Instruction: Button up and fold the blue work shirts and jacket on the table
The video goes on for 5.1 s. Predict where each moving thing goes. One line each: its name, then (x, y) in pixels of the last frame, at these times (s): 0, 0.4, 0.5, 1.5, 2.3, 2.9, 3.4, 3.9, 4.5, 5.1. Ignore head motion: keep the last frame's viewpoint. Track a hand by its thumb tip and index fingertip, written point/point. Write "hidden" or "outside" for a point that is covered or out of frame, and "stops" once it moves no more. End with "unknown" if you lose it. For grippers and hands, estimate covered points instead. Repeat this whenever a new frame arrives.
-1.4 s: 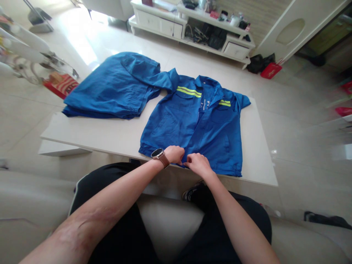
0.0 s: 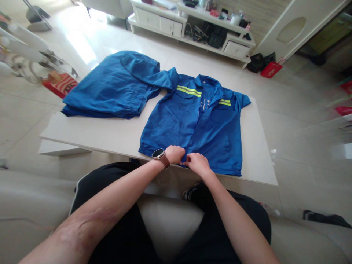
blue work jacket with yellow reflective stripes: (196, 124) (196, 124) (196, 124) (196, 124) (195, 132) (193, 131) (193, 134) (192, 135) (191, 139) (191, 140)
left hand: (182, 163)/(180, 160) (182, 163)/(180, 160) (182, 163)/(180, 160) (182, 156)/(183, 150) (178, 154)/(183, 145) (180, 151)/(184, 144) (181, 151)/(182, 149) (180, 152)/(185, 145) (180, 153)/(185, 145) (182, 151)/(184, 149)
right hand: (183, 163)/(188, 163) (183, 163)/(187, 163) (183, 163)/(187, 163) (187, 156)/(189, 148) (195, 153)/(197, 145) (196, 153)/(197, 151) (195, 155)/(197, 153) (197, 154)/(198, 147) (197, 153)/(198, 149) (193, 151)/(193, 142)

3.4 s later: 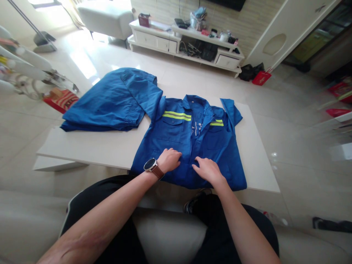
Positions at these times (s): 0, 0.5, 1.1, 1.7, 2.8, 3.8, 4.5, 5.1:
blue work jacket with yellow reflective stripes: (190, 143) (190, 144) (189, 148) (189, 149) (187, 150) (184, 151) (186, 148) (188, 148)
left hand: (180, 161)/(181, 158) (179, 163)/(183, 155) (179, 164)/(183, 154) (181, 162)/(182, 159) (174, 167)/(176, 165) (173, 169)/(176, 169) (174, 169)/(177, 169) (180, 167)/(184, 165)
right hand: (194, 164)/(195, 162) (195, 163)/(196, 155) (196, 162)/(197, 158) (192, 161)/(192, 151) (196, 130)/(196, 130) (192, 128)/(195, 129) (192, 128)/(195, 129) (230, 132)/(228, 129)

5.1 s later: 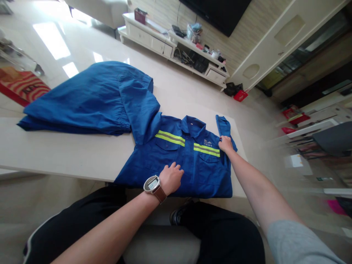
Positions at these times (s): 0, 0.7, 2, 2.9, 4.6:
blue work jacket with yellow reflective stripes: (183, 158) (182, 158) (187, 160) (185, 158) (192, 157)
left hand: (179, 180)/(182, 177) (180, 180)/(184, 175) (181, 180)/(184, 175) (169, 183)/(173, 174) (185, 171)/(192, 164)
right hand: (220, 143)/(219, 140) (255, 168)/(254, 169) (204, 171)/(202, 160) (195, 157)/(193, 149) unknown

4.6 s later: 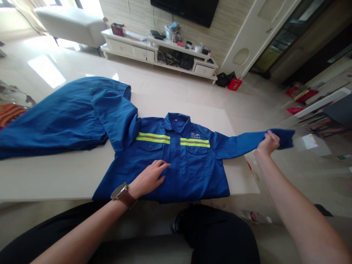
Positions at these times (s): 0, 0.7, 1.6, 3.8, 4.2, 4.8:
blue work jacket with yellow reflective stripes: (171, 159) (166, 160) (164, 161) (178, 163) (188, 169) (177, 162)
left hand: (163, 177)/(172, 167) (125, 142)/(131, 141) (135, 175)/(139, 158) (186, 172)/(186, 156) (212, 158)/(212, 151) (140, 146)/(137, 135)

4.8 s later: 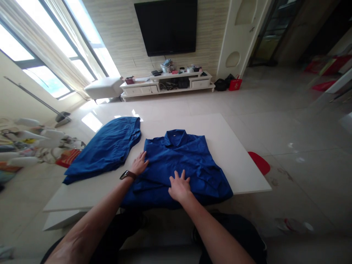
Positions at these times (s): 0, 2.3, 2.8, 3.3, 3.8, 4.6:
blue work jacket with yellow reflective stripes: (176, 169) (141, 227) (165, 180) (163, 181) (184, 160) (202, 145)
left hand: (148, 160)/(146, 153) (67, 217)/(63, 218) (141, 180)/(142, 169) (147, 196)/(143, 180) (159, 176)/(163, 164) (151, 186)/(158, 183)
right hand: (170, 189)/(170, 180) (246, 194)/(245, 194) (193, 173)/(194, 163) (185, 196)/(184, 177) (193, 171)/(200, 161) (195, 171)/(203, 162)

